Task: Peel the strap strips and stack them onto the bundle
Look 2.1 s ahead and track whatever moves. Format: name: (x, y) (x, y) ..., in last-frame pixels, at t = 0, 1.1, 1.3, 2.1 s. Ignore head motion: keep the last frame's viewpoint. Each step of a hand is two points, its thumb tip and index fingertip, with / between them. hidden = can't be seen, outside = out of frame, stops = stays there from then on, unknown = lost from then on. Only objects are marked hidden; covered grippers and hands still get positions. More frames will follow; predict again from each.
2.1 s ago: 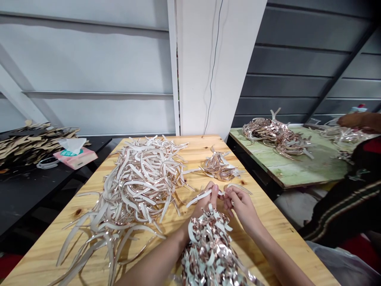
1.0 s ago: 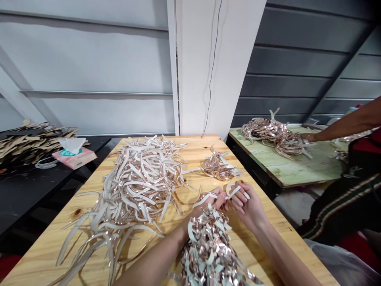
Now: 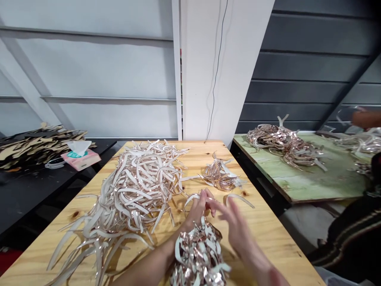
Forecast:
left hand: (204, 188)/(213, 204) (209, 190)/(209, 203) (208, 189)/(208, 201) (206, 189)/(206, 200)
right hand: (239, 235)/(219, 198) (213, 214)/(208, 221) (212, 214)/(208, 219) (211, 213)/(210, 216)

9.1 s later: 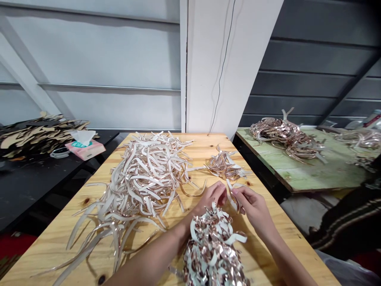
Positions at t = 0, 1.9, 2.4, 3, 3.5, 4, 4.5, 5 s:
white and rose-gold strap strip: (230, 188) (232, 186) (232, 190) (228, 186) (195, 158) hidden hidden hidden
left hand: (226, 184)/(227, 197) (239, 196)/(240, 204) (235, 194)/(236, 204) (220, 180)/(223, 192) unknown
right hand: (232, 191)/(232, 200) (231, 193)/(232, 193) (234, 190)/(233, 198) (228, 194)/(227, 198) (201, 152)/(199, 160) (161, 149)/(165, 148) (249, 194)/(250, 194) (241, 186)/(245, 191)

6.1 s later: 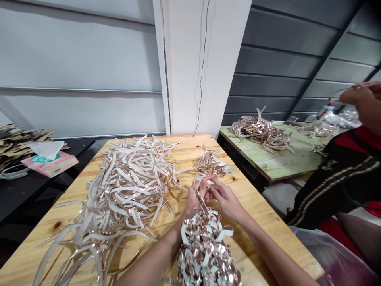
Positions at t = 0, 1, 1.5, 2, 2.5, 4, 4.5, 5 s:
white and rose-gold strap strip: (200, 189) (201, 183) (203, 185) (208, 188) (212, 188) stops
white backing paper strip: hidden hidden hidden hidden hidden (224, 185) (222, 186) (233, 180)
left hand: (205, 178)/(213, 177) (207, 182)/(206, 182) (209, 182)/(203, 182) (213, 186)/(214, 197) (209, 183)/(214, 191) (208, 181)/(211, 194) unknown
right hand: (208, 187)/(201, 180) (210, 189)/(207, 194) (212, 189)/(213, 196) (216, 190)/(218, 198) (225, 185)/(229, 191) (226, 179)/(232, 188) (224, 179)/(231, 189) (236, 174)/(241, 183)

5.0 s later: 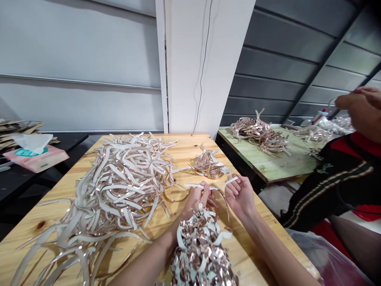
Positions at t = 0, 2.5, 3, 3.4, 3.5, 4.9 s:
white and rose-gold strap strip: (208, 188) (202, 189) (199, 189) (195, 182) stops
white backing paper strip: (231, 180) (226, 179) (267, 166) (230, 218) (224, 228) (226, 213)
left hand: (212, 184)/(212, 194) (213, 187)/(214, 198) (213, 187)/(209, 197) (202, 177)/(205, 186) (202, 177)/(205, 186) (200, 175)/(205, 191)
right hand: (235, 174)/(240, 183) (232, 170)/(234, 182) (272, 165)/(272, 175) (207, 223)/(197, 217) (205, 250)/(186, 219) (213, 185)/(211, 187)

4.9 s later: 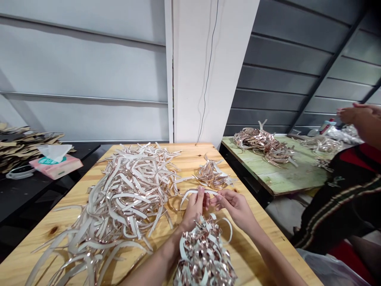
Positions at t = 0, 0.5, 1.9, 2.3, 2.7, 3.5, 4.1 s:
white and rose-gold strap strip: (201, 191) (202, 192) (207, 198) (204, 194) (205, 196) (205, 198) (200, 192)
left hand: (203, 186)/(209, 202) (205, 187)/(211, 200) (214, 197)/(215, 207) (207, 190)/(209, 200) (210, 194)/(214, 202) (214, 195)/(215, 205) (203, 188)/(207, 198)
right hand: (217, 196)/(215, 198) (218, 194)/(217, 196) (219, 192)/(219, 192) (217, 193)/(214, 196) (222, 191)/(221, 193) (220, 195)/(220, 197) (221, 190)/(220, 192)

